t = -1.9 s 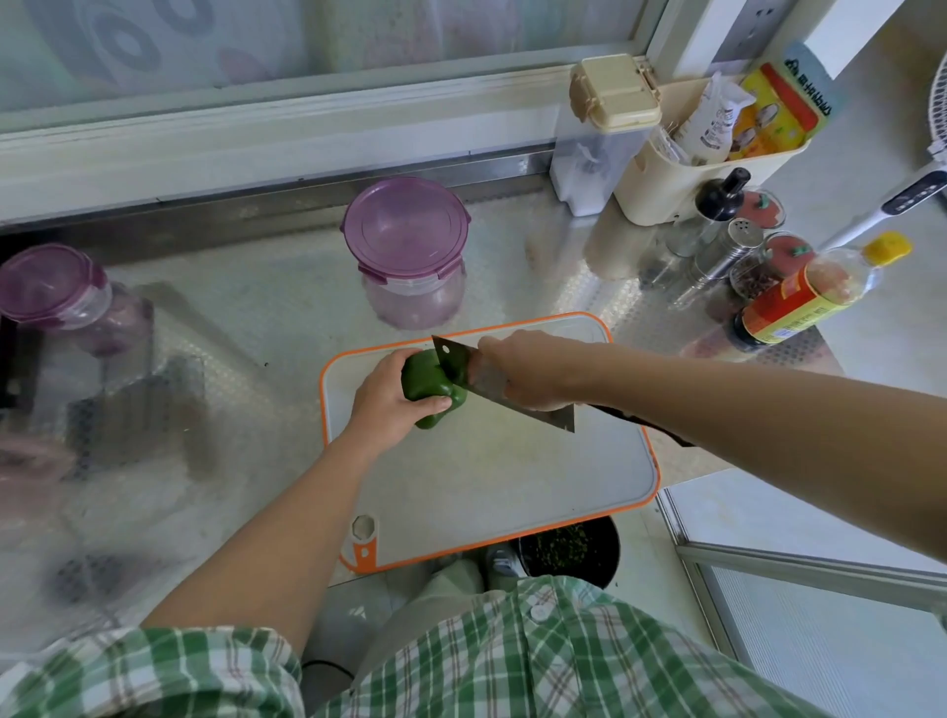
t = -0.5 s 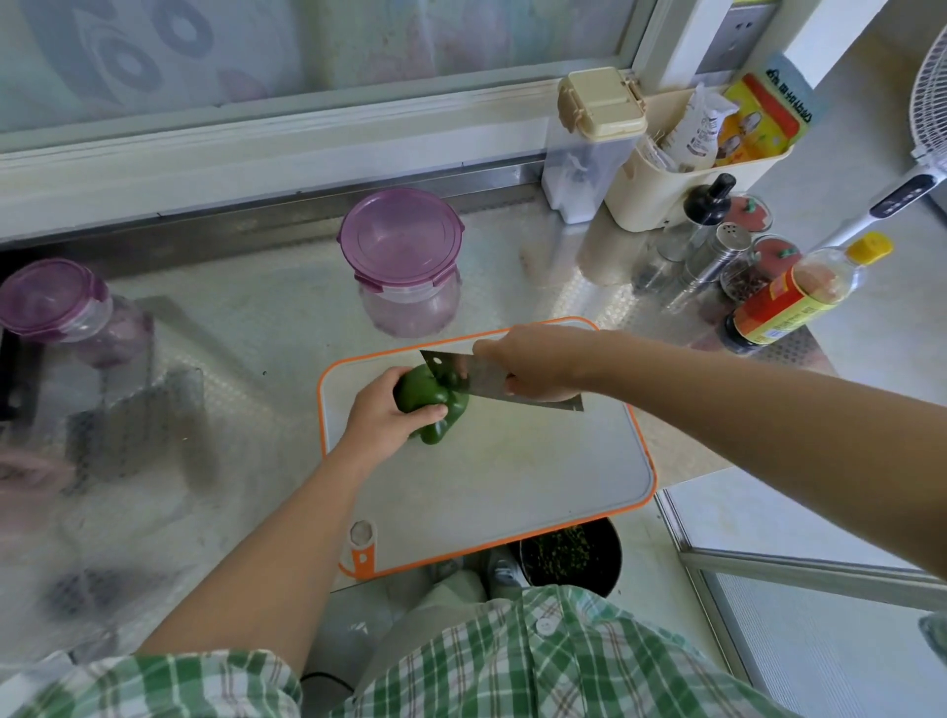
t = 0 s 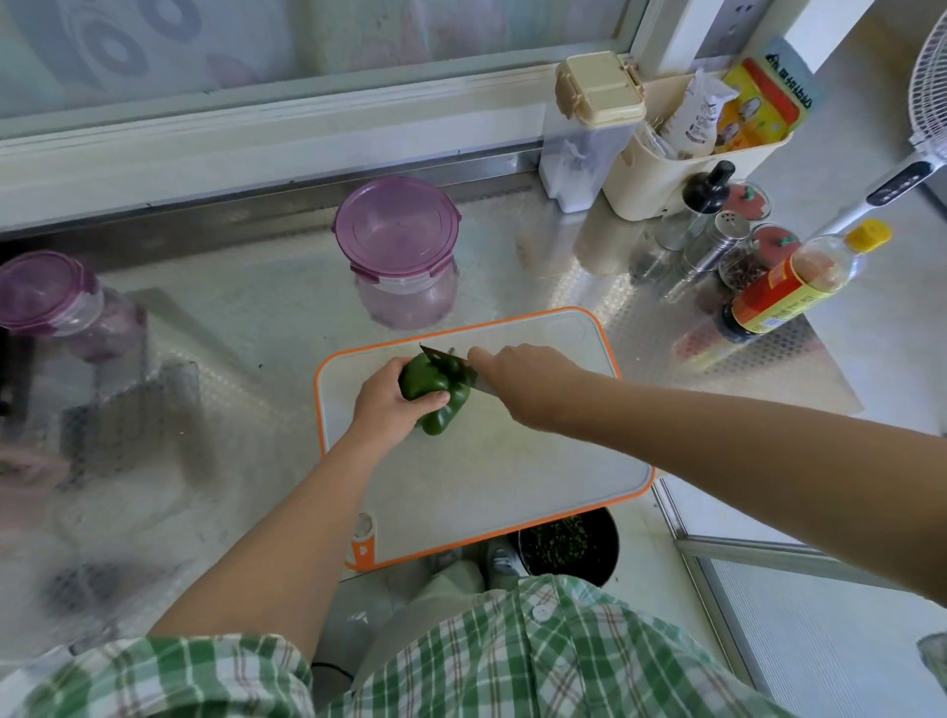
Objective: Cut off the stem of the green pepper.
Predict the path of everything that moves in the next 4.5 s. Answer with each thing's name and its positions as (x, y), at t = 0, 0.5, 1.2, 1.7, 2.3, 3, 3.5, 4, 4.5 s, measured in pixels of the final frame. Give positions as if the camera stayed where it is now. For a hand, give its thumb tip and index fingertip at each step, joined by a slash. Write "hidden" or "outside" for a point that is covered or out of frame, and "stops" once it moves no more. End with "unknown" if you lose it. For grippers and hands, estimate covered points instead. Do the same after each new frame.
cleaver with black handle: (476, 378) (463, 374) (522, 365) (520, 382) (522, 386) (516, 388) (468, 359) (462, 361) (496, 371)
left hand: (448, 395)/(424, 367) (452, 389)/(416, 370) (453, 407)/(411, 358) (453, 395)/(425, 359) (459, 407)/(423, 352) (462, 408)/(427, 354) (462, 387)/(426, 353) (467, 379)/(412, 356) (470, 387)/(423, 354)
right hand: (515, 376)/(485, 359) (533, 391)/(487, 366) (504, 362)/(509, 357) (525, 375)/(522, 366) (525, 384)/(516, 366) (509, 379)/(503, 361) (525, 373)/(488, 346) (526, 381)/(491, 355) (529, 383)/(510, 360)

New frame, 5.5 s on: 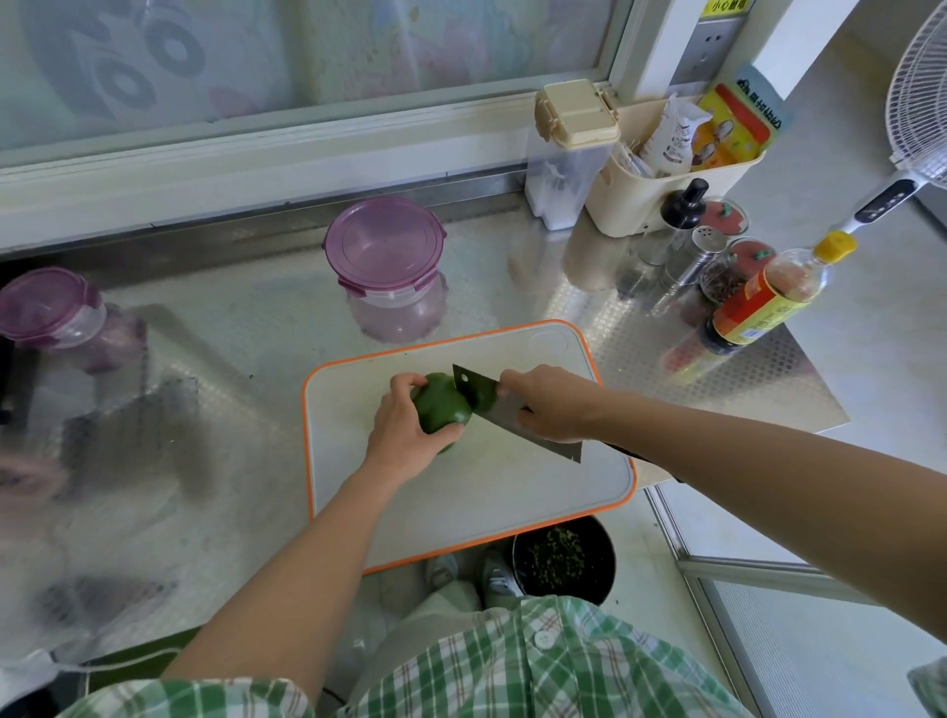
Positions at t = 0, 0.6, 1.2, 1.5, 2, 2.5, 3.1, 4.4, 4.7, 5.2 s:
green bell pepper: (441, 406) (430, 409) (413, 401) (408, 405) (412, 407) (417, 398) (420, 392) (423, 391) (415, 398) (408, 391)
cleaver with black handle: (515, 413) (503, 402) (491, 404) (486, 402) (476, 399) (434, 392) (443, 385) (462, 380) (479, 384) (475, 388)
left hand: (461, 430)/(423, 384) (454, 433)/(412, 382) (432, 411)/(394, 378) (403, 407)/(383, 381) (408, 407)/(392, 378) (415, 395)/(396, 380) (420, 386)/(389, 374) (434, 383)/(398, 378) (427, 399)/(395, 366) (439, 413)/(392, 368)
right hand: (519, 405)/(510, 390) (503, 402)/(505, 391) (494, 401)/(490, 383) (491, 401)/(486, 384) (489, 391)/(474, 375) (497, 397)/(456, 377) (503, 397)/(458, 370) (501, 376)/(470, 355) (494, 376)/(481, 359) (478, 381)/(471, 366)

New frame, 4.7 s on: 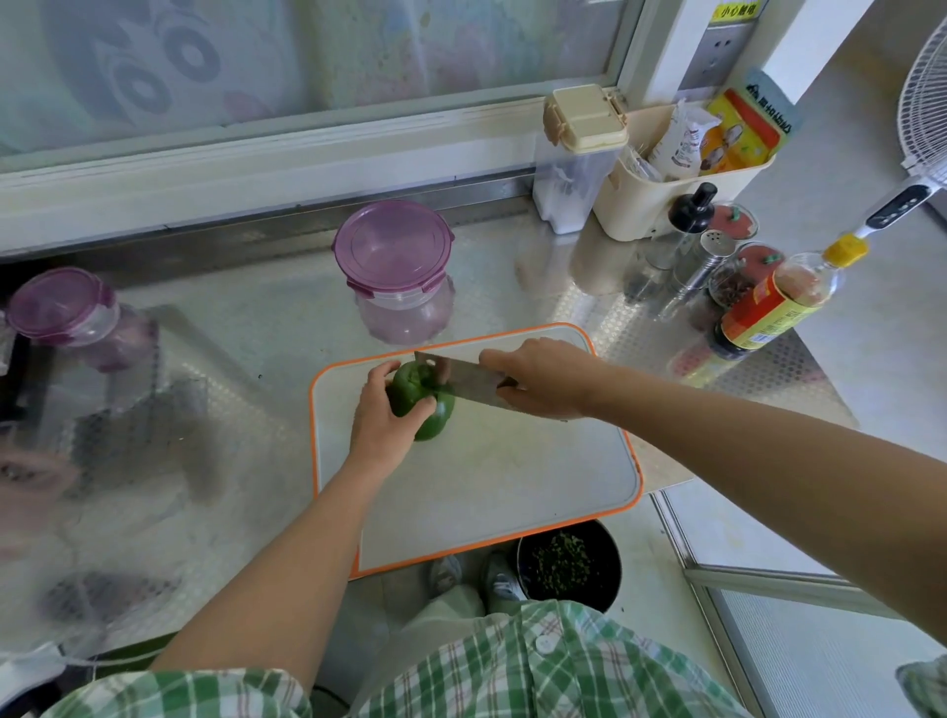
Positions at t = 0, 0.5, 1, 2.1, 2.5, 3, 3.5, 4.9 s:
green bell pepper: (422, 398) (414, 391) (415, 395) (432, 387) (441, 384) (442, 382) (436, 392) (427, 377)
cleaver with black handle: (485, 385) (481, 389) (485, 398) (457, 388) (462, 380) (491, 377) (505, 389) (510, 370)
left hand: (433, 400)/(402, 367) (445, 413)/(399, 368) (450, 420)/(402, 373) (462, 412)/(411, 373) (466, 401)/(425, 362) (462, 394)/(423, 362) (466, 422)/(417, 372) (441, 398)/(418, 358)
right hand: (501, 377)/(488, 360) (485, 382)/(478, 366) (491, 391)/(479, 374) (491, 393)/(477, 376) (514, 395)/(484, 371) (523, 378)/(504, 364) (515, 387)/(505, 371) (518, 366)/(510, 358)

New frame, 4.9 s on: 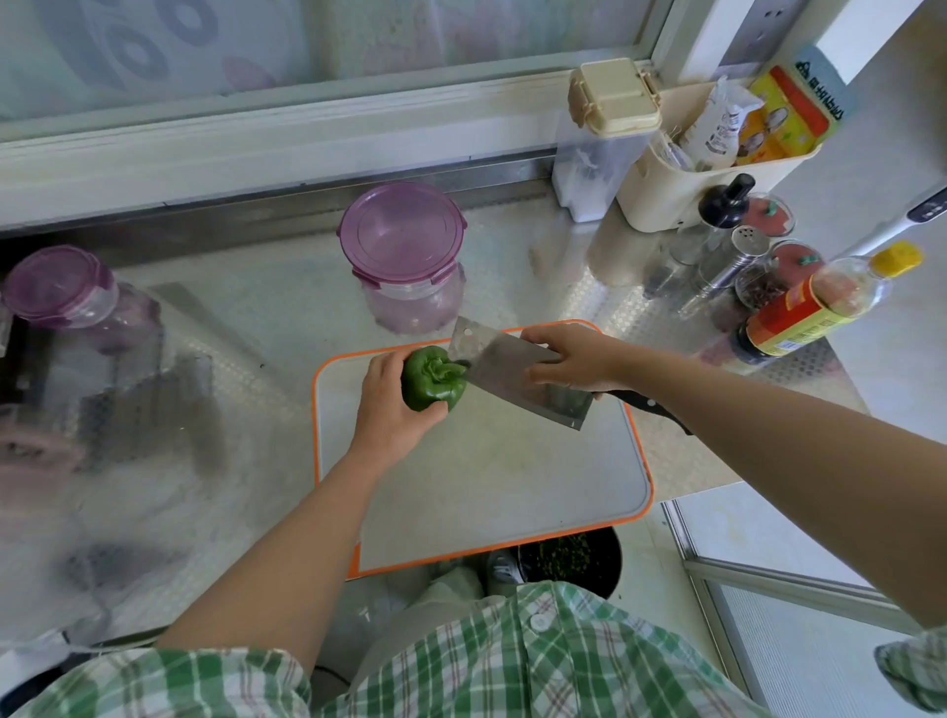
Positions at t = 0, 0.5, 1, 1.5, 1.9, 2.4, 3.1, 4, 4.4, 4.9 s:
green bell pepper: (434, 378) (438, 375) (445, 377) (442, 378) (435, 378) (444, 404) (463, 412) (471, 414) (463, 414) (455, 408)
cleaver with black handle: (521, 375) (518, 370) (516, 373) (532, 383) (529, 392) (535, 394) (522, 423) stops
left hand: (447, 402)/(424, 356) (459, 401)/(428, 349) (461, 407)/(430, 352) (456, 407)/(432, 353) (451, 399)/(427, 353) (465, 415)/(440, 371) (486, 432)/(465, 379) (491, 443)/(480, 395) (483, 438)/(465, 389) (467, 438)/(460, 379)
right hand: (529, 371)/(521, 361) (524, 362)/(530, 356) (506, 371)/(515, 360) (520, 374)/(533, 381) (518, 382)/(544, 393) (545, 389)/(542, 389) (480, 394)/(493, 411) (493, 395)/(508, 418) (490, 393)/(504, 415) (483, 389)/(499, 410)

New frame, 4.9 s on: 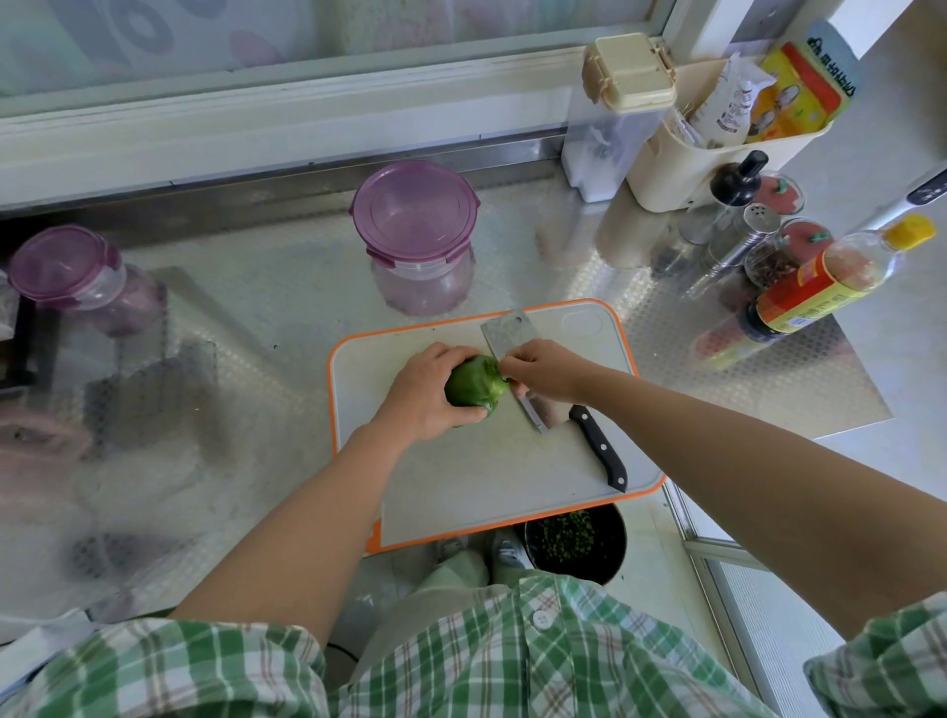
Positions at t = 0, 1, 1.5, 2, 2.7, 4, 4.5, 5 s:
green bell pepper: (473, 385) (470, 387) (473, 384) (474, 383) (454, 370) (464, 380) stops
cleaver with black handle: (536, 403) (536, 403) (536, 403) (536, 403) (533, 379) (495, 349) (489, 351) (481, 351)
left hand: (486, 414)/(478, 356) (475, 414)/(476, 360) (481, 412)/(476, 358) (487, 415)/(477, 348) (476, 398)/(449, 342) (478, 395)/(456, 361) stops
right hand: (502, 365)/(519, 385) (501, 371)/(522, 379) (503, 365)/(521, 377) (498, 362)/(517, 376) (543, 413)/(564, 366) (528, 369)/(530, 359) (517, 371)/(523, 362) (508, 373)/(514, 363)

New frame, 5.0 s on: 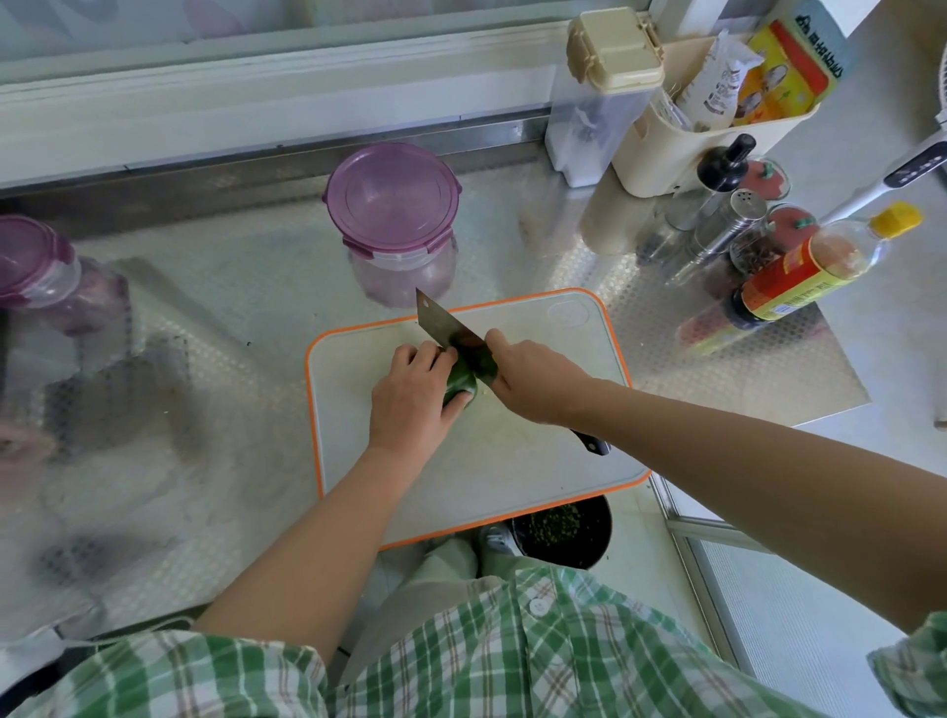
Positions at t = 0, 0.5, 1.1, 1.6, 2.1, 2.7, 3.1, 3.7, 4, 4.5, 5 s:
green bell pepper: (456, 379) (454, 377) (455, 376) (454, 376) (454, 381) (455, 379) (438, 382) (438, 382) (430, 384) (424, 386) (405, 384)
cleaver with black handle: (466, 345) (468, 345) (464, 346) (462, 346) (471, 361) (457, 352) (472, 361) (547, 340) stops
green pepper stem: hidden hidden hidden hidden hidden hidden hidden (478, 373) (478, 373) (481, 376) (540, 409)
left hand: (463, 394)/(446, 361) (462, 391)/(444, 358) (460, 393)/(442, 356) (461, 392)/(444, 356) (462, 396)/(445, 356) (461, 399)/(446, 361) (458, 405)/(433, 353) (454, 414)/(423, 353) (446, 416)/(413, 356) (439, 424)/(410, 356) (463, 429)/(455, 394)
right hand: (495, 368)/(501, 358) (494, 371)/(503, 364) (492, 377)/(498, 369) (493, 380)/(493, 370) (504, 397)/(499, 384) (488, 392)/(485, 375) (509, 399)/(506, 381) (563, 367)/(564, 363) (562, 366)/(574, 337) (509, 372)/(492, 360) (542, 415)/(544, 422)

